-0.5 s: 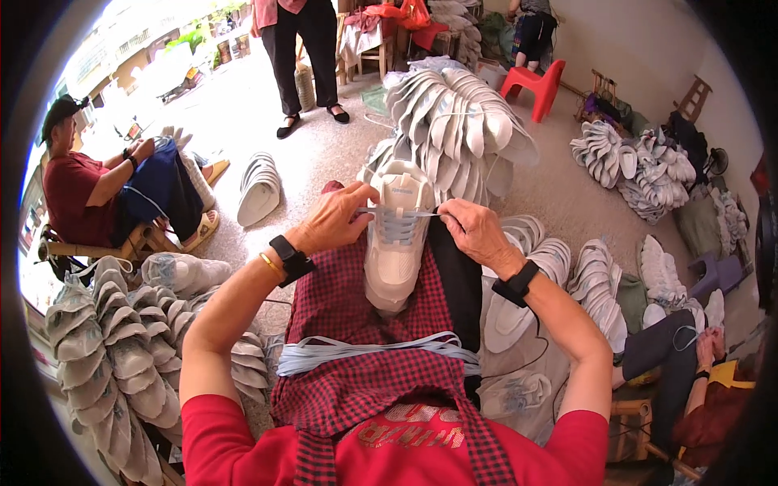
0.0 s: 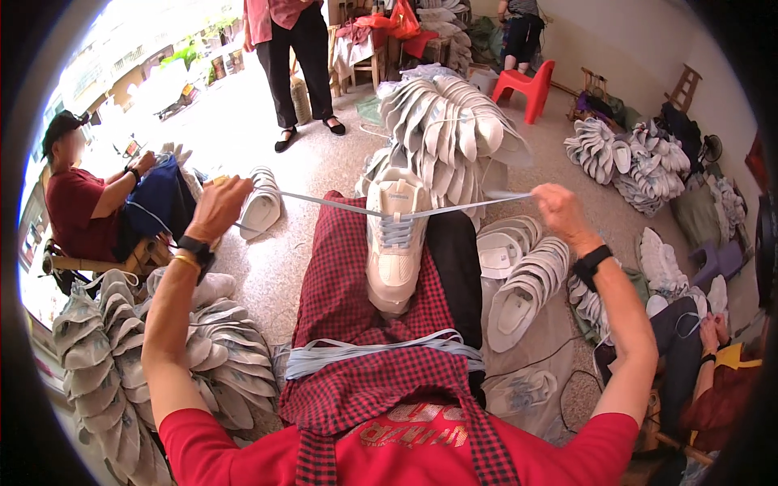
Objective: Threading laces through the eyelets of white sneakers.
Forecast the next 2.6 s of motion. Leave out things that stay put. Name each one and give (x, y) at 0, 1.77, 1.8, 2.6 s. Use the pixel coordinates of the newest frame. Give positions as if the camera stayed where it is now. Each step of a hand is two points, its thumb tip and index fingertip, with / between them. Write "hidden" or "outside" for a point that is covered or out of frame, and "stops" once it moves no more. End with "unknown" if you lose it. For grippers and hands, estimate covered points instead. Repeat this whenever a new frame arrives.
left hand: (243, 191)/(245, 186) (366, 219)/(367, 214) (365, 220)/(365, 214) (376, 215)/(392, 204)
right hand: (542, 200)/(536, 192) (417, 218)/(418, 212) (416, 218)/(417, 210) (431, 220)/(421, 208)

